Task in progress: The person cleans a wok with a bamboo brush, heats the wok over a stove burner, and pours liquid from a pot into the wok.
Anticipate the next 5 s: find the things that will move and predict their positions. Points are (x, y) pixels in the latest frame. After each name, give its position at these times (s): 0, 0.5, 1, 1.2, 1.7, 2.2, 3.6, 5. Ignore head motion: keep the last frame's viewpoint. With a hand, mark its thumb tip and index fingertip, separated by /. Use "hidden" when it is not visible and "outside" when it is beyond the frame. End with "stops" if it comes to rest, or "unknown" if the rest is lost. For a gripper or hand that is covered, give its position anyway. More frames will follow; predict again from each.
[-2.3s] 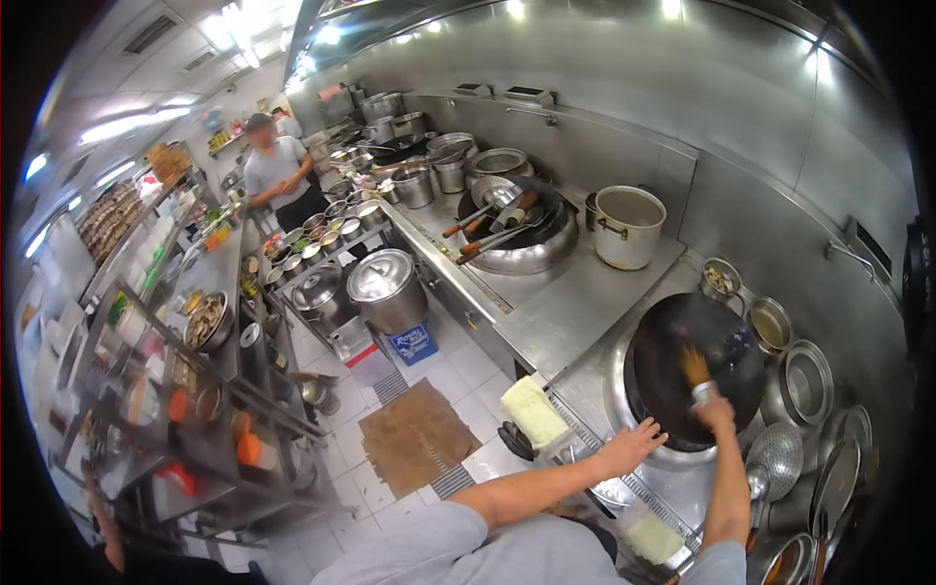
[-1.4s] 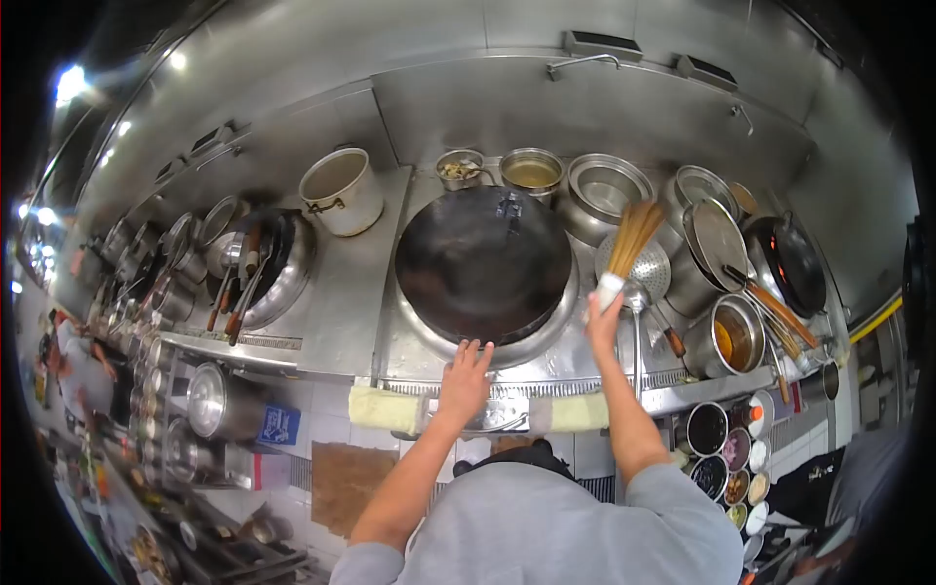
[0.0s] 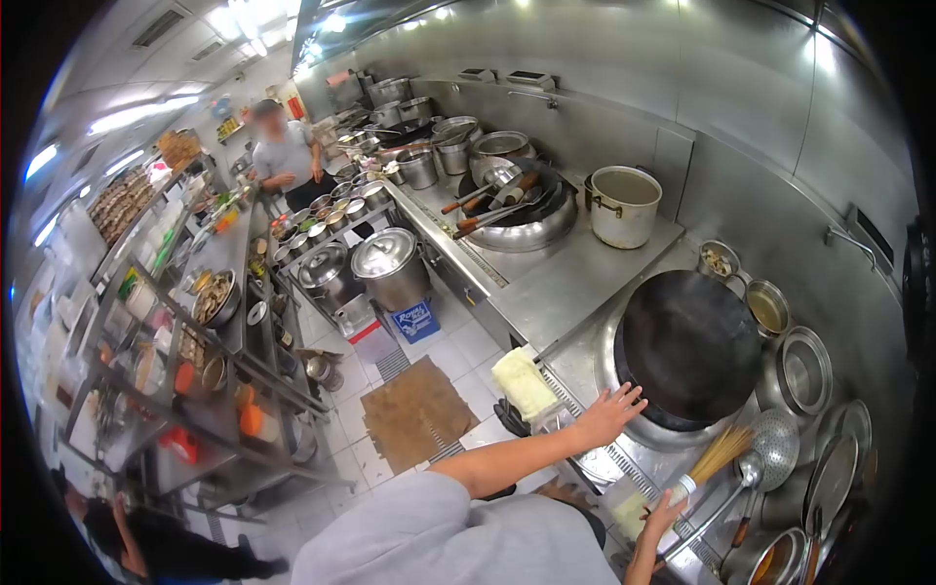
bamboo wok brush: (708, 464) (654, 533) outside outside hidden hidden hidden hidden
large black wok: (690, 347) (690, 347) (690, 347) (690, 347) (690, 347) (690, 347) (690, 347) (666, 354)
left hand: (619, 421)/(643, 397) (560, 468)/(579, 462) (485, 475)/(495, 478) (480, 483)/(489, 485) (451, 503)/(460, 504) (444, 502)/(455, 503) (617, 416)/(640, 401) (602, 399)/(595, 391)
right hand: (670, 488)/(682, 488) (609, 545)/(623, 548) outside outside outside outside (587, 502)/(594, 496) (563, 465)/(560, 457)

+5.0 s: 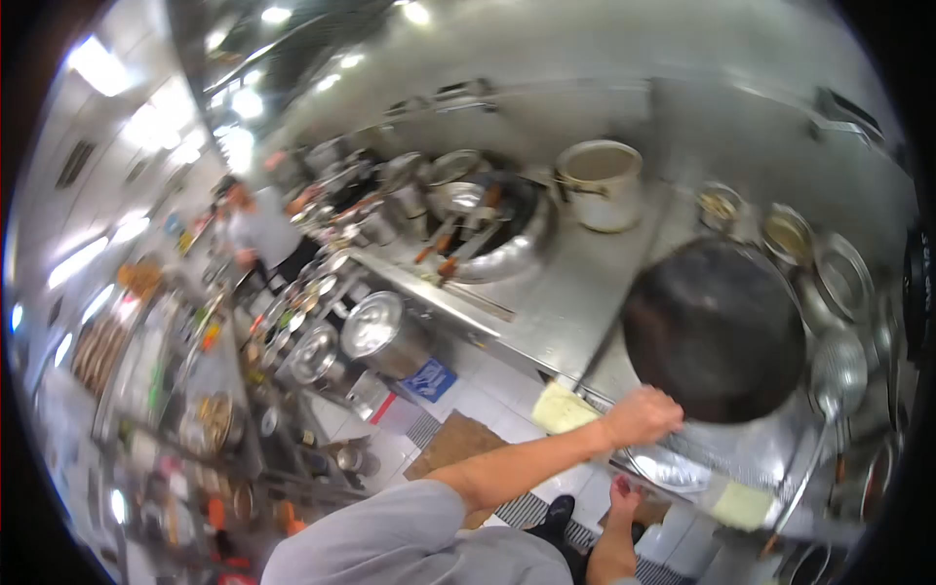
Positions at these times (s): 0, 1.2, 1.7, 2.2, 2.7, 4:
large black wok: (715, 331) (710, 310) (706, 306) (706, 304) (710, 323) (730, 309)
left hand: (677, 424)/(666, 419) (708, 397)/(696, 392) (703, 395)/(688, 388) (703, 387)/(688, 381) (686, 418)/(675, 411) (674, 354)/(666, 348)
right hand: (639, 479)/(633, 473) (642, 475)/(639, 474) (641, 478)/(637, 478) (635, 480)/(636, 477) (640, 477)/(633, 474) (671, 572)/(671, 572)

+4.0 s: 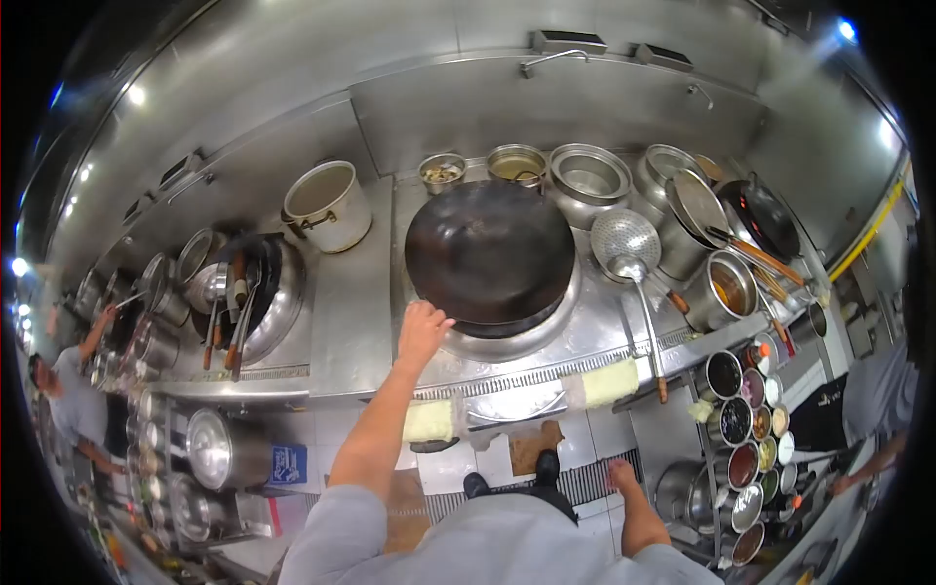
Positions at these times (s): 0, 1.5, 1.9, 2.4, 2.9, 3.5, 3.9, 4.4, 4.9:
large mesh strainer with wooden handle: (698, 208) (698, 208) (698, 208) (697, 207) (720, 207) (734, 174) (652, 53) (426, 141) (473, 90)
small mesh strainer with metal handle: hidden hidden hidden hidden hidden (724, 185) (571, 92) (282, 278) (356, 190)
left hand: (454, 320)/(444, 320) (523, 332)/(515, 331) (517, 371)/(518, 351) (560, 405)/(560, 392) (731, 266)/(728, 282) (718, 246)/(723, 254) (573, 222)/(571, 213) (313, 396)/(303, 385) (337, 303)/(328, 284)
right hand: (604, 461)/(604, 462) (665, 410)/(665, 401) (763, 270)/(769, 252) (763, 272)/(763, 259) (757, 292)/(756, 280) (770, 263)/(765, 259) (695, 189)/(695, 163) (486, 191)/(477, 163) (551, 259)/(559, 221)

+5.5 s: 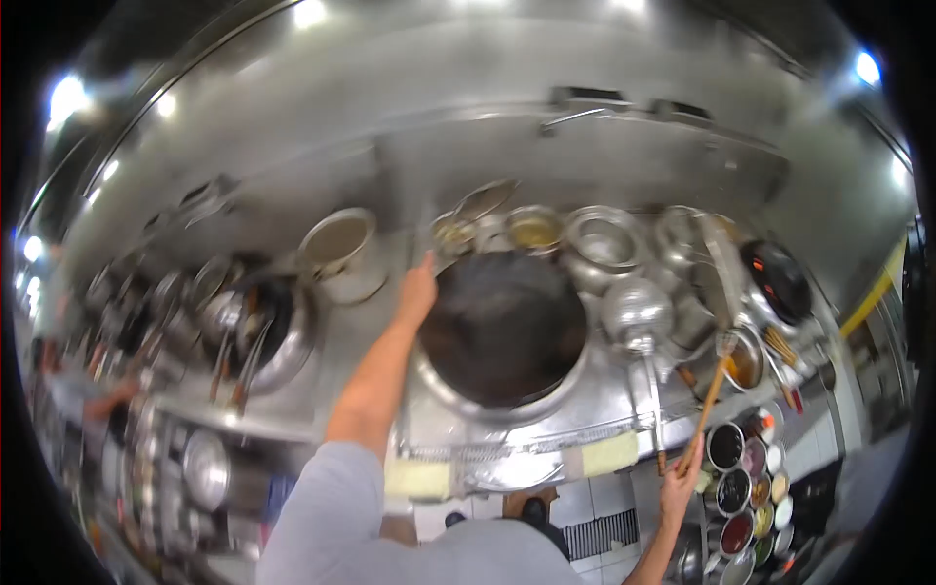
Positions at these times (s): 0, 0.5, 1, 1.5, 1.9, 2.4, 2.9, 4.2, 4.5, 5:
large mesh strainer with wooden handle: (718, 271) (394, 268) (273, 384) (282, 375) stops
small mesh strainer with metal handle: (486, 200) (275, 337) (246, 333) (294, 378) stops
long steel ladle: (641, 339) (641, 339) (641, 339) (641, 339) (641, 339) (639, 338) (642, 362) stops
left hand: (428, 268)/(428, 252) (297, 470)/(285, 457) (258, 472)/(250, 458) (321, 470)/(306, 451) (323, 473)/(309, 457) (426, 447)/(416, 426) (516, 433)/(518, 405) (690, 401)/(691, 389) (708, 324)/(701, 319) (698, 301)/(693, 304)
right hand: (671, 467)/(700, 433) (479, 449)/(480, 424) (305, 468)/(306, 473) (349, 497)/(339, 490) (607, 460)/(609, 444) (662, 446)/(673, 429) (660, 473)/(670, 451) (751, 302)/(753, 298) (737, 300)/(739, 301) (730, 286)/(731, 285)

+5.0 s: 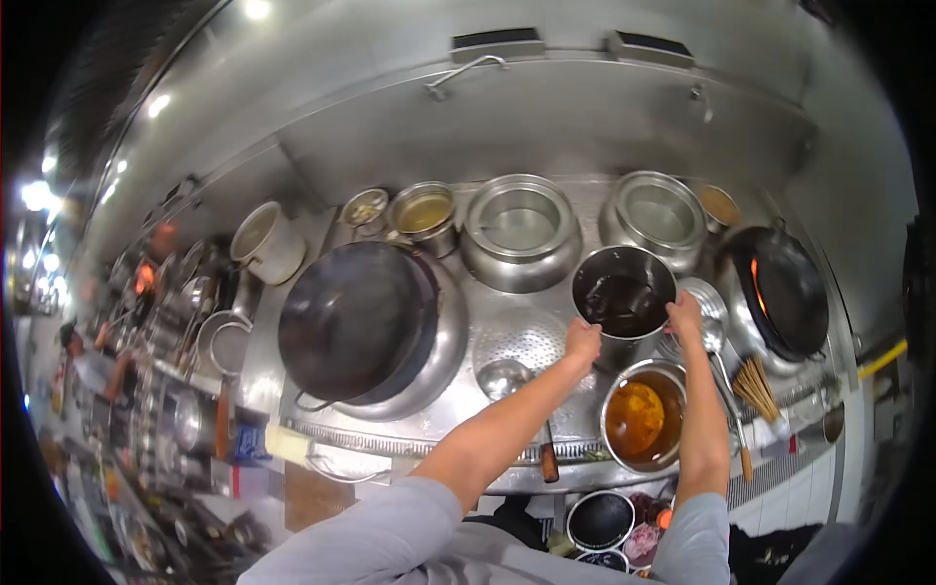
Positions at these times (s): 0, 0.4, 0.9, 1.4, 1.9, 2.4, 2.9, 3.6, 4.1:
tall steel pot of dark oil: (623, 304) (604, 291) (548, 266) (465, 309) (455, 319) (458, 306) (462, 297) (514, 251) (616, 279)
left hand: (600, 321)/(591, 324) (576, 304)/(574, 311) (493, 296)/(493, 309) (388, 356)/(394, 360) (378, 367)/(383, 373) (386, 354)/(390, 356) (393, 349)/(395, 351) (456, 304)/(465, 307) (590, 300)/(593, 305)
right hand: (669, 302)/(674, 301) (646, 257)/(649, 255) (573, 221)/(581, 218) (430, 266)/(437, 264) (402, 289)/(412, 280) (388, 276)/(401, 266) (381, 264)/(390, 257) (530, 228)/(535, 218) (668, 265)/(669, 262)

